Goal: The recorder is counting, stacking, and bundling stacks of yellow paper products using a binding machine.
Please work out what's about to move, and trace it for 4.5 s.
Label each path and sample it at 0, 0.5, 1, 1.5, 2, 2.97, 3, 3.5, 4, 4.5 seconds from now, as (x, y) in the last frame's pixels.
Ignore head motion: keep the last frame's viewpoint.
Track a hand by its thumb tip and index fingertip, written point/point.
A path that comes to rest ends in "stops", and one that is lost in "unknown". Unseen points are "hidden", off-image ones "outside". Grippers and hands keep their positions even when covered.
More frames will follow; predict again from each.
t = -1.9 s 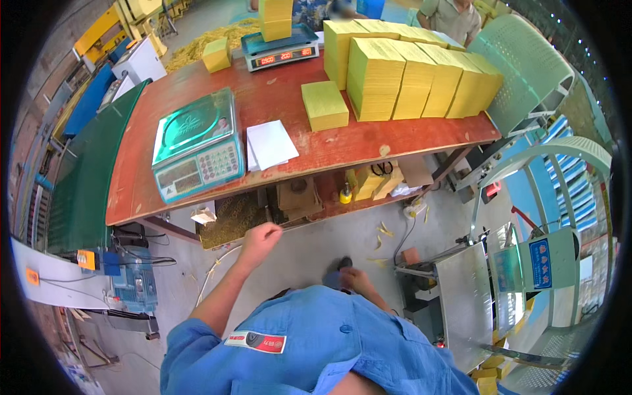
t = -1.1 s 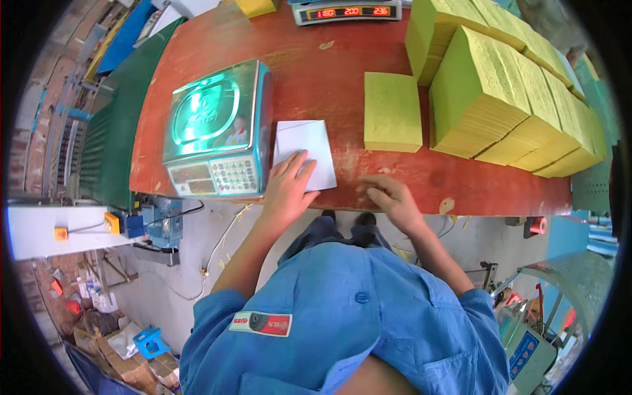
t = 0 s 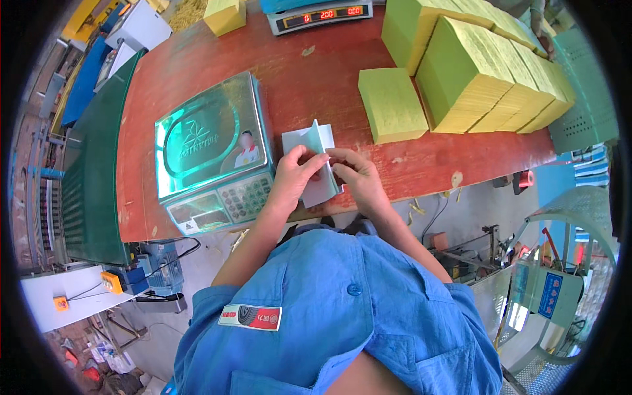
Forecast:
white paper sheet: hidden (317, 157) (317, 157) (317, 156) (314, 154) (309, 144) (310, 140) (393, 115) (462, 24) (441, 39)
white paper sheet: (319, 161) (328, 157) (324, 157) (324, 156) (333, 154) (326, 143) (327, 142) (447, 158) (454, 163) (459, 165)
left hand: (324, 156)/(320, 159) (317, 156)/(314, 140) (325, 152)/(311, 134) (324, 151)/(310, 134) (320, 154)/(311, 135) (315, 150)/(312, 150) (315, 151)/(315, 155) (375, 91)/(373, 96) (448, 12)/(444, 10) (426, 27)/(420, 16)

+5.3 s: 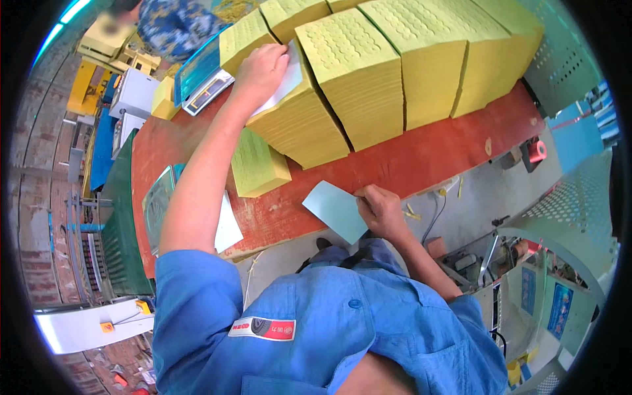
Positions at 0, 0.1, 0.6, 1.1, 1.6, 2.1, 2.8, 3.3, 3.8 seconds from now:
tall stack of yellow paper: (296, 117) (297, 115) (312, 185) (298, 205) (338, 197) (330, 199) stops
white paper sheet: (283, 79) (283, 80) (292, 186) (245, 189) hidden hidden hidden hidden hidden
white paper sheet: (336, 210) (336, 213) (365, 259) (360, 248) (425, 203) (394, 184) (395, 186) (403, 193) (405, 184)
left hand: (285, 57)/(284, 50) (283, 58)/(284, 52) (301, 152)/(310, 126) (250, 176)/(258, 147) (276, 201)/(281, 176) (256, 210)/(268, 192) (251, 202)/(271, 191) stops
right hand: (363, 200)/(362, 198) (364, 201)/(361, 199) (378, 238)/(374, 234) (379, 242)/(370, 221) (422, 195)/(415, 194) (407, 199)/(400, 174) (407, 186)/(395, 189) (408, 200)/(401, 178) (404, 211)/(407, 206)

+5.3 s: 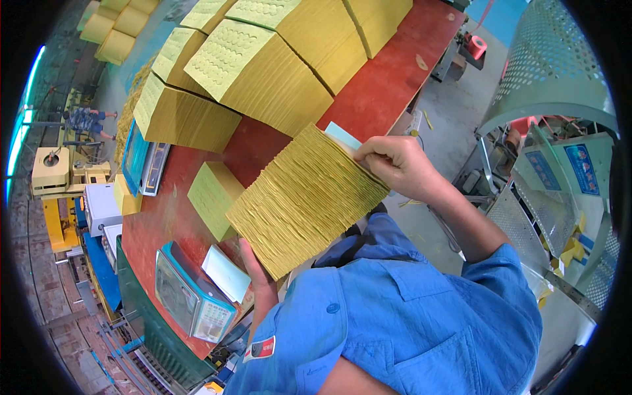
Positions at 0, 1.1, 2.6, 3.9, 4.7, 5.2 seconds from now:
tall stack of yellow paper: (306, 199) (305, 201) (496, 287) (545, 250) (546, 248) (546, 242)
white paper sheet: (345, 138) (338, 143) hidden hidden hidden (560, 253)
left hand: (240, 240)/(257, 221) (239, 241)/(258, 222) (480, 262)/(482, 251) (548, 229)/(543, 221) stops
right hand: (368, 160)/(361, 156) (360, 153)/(346, 136) (515, 310)/(515, 296) (555, 271)/(554, 256) (556, 271)/(554, 254) (554, 262)/(551, 250)

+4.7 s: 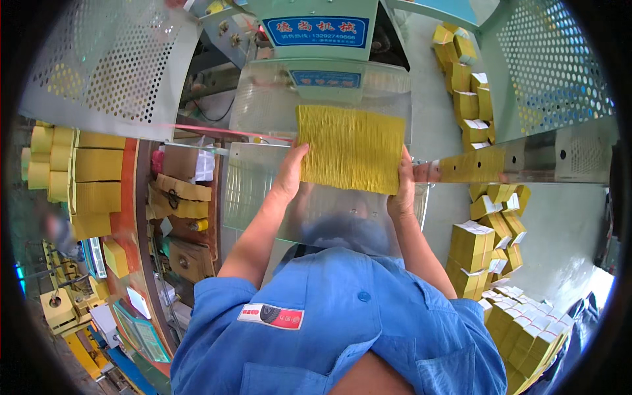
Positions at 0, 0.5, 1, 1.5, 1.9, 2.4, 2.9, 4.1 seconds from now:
tall stack of yellow paper: (350, 149) (357, 147) (363, 145) (339, 186) (332, 213) (332, 212) (333, 222) (470, 345)
white paper sheet: hidden (405, 135) (406, 141) (387, 176) (381, 209) (377, 193) (363, 201) hidden
left hand: (304, 143)/(313, 133) (315, 135)/(320, 126) (322, 131)/(331, 128) (295, 181)/(301, 170) (277, 212)/(278, 204) (265, 201)/(279, 201) (281, 210)/(291, 209) (474, 323)/(469, 316)
right hand: (408, 161)/(397, 143) (407, 152)/(402, 141) (409, 155)/(402, 143) (389, 191)/(382, 174) (391, 212)/(389, 204) (382, 199)/(380, 197) (368, 214)/(366, 206) (454, 350)/(454, 341)

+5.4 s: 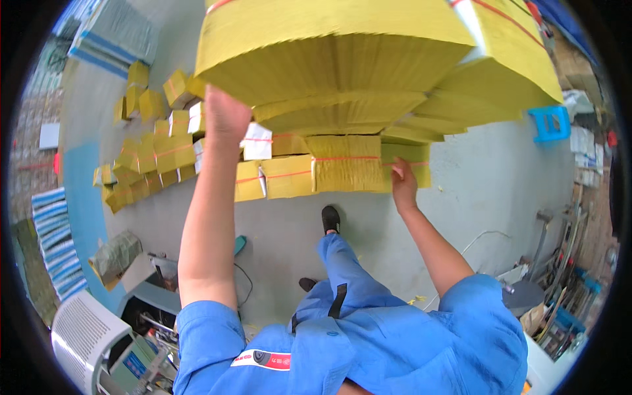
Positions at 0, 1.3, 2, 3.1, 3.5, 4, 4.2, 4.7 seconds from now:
tall stack of yellow paper: (346, 163) (346, 163) (346, 163) (333, 165) (358, 191) (572, 136) hidden outside
white paper sheet: hidden hidden hidden hidden hidden (582, 122) hidden outside
left hand: (216, 72)/(235, 61) (254, 19)/(286, 22) (264, 40)/(283, 34) (248, 42)/(259, 37) (262, 44)/(280, 42) (256, 34)/(238, 8) (256, 31)/outside (271, 17)/outside
right hand: (393, 173)/(396, 158) (457, 73)/(446, 43) outside (344, 159)/(344, 155) (365, 204)/(369, 205) unknown

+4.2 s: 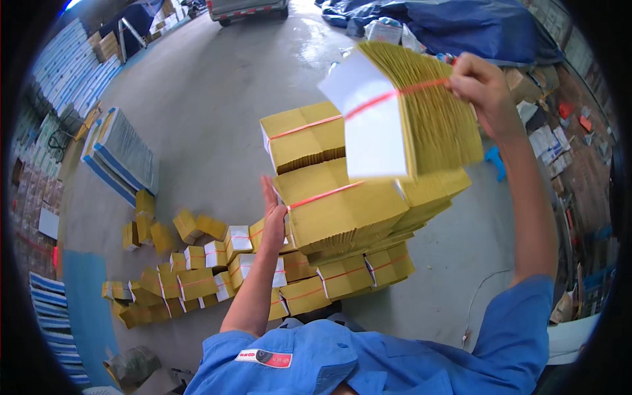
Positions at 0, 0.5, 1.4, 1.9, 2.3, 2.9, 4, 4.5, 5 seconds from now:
tall stack of yellow paper: (413, 114) (362, 106) (363, 106) hidden hidden hidden hidden hidden (362, 104)
white paper sheet: (370, 123) (319, 107) (318, 106) hidden hidden hidden hidden hidden (319, 101)
strapped yellow paper bundle: (278, 304) (278, 304) (278, 304) (278, 304) (278, 304) (278, 304) (261, 305) (263, 311) (317, 324)
left hand: (283, 207)/(262, 177) (294, 201)/(283, 171) (283, 208)/(278, 182) (279, 205)/(284, 200) (291, 222)/(294, 217) (298, 222)/(300, 221) (325, 275)/(310, 238) (311, 272)/(305, 237) (291, 224)/(296, 220)
right hand: (454, 82)/(462, 89) (359, 78)/(361, 80) (374, 73)/(371, 69) (366, 280)/(356, 272) (333, 320)/(331, 322) (320, 310)/(319, 311) (264, 307)/(265, 305) (259, 320)/(262, 320) (311, 335)/(309, 332)

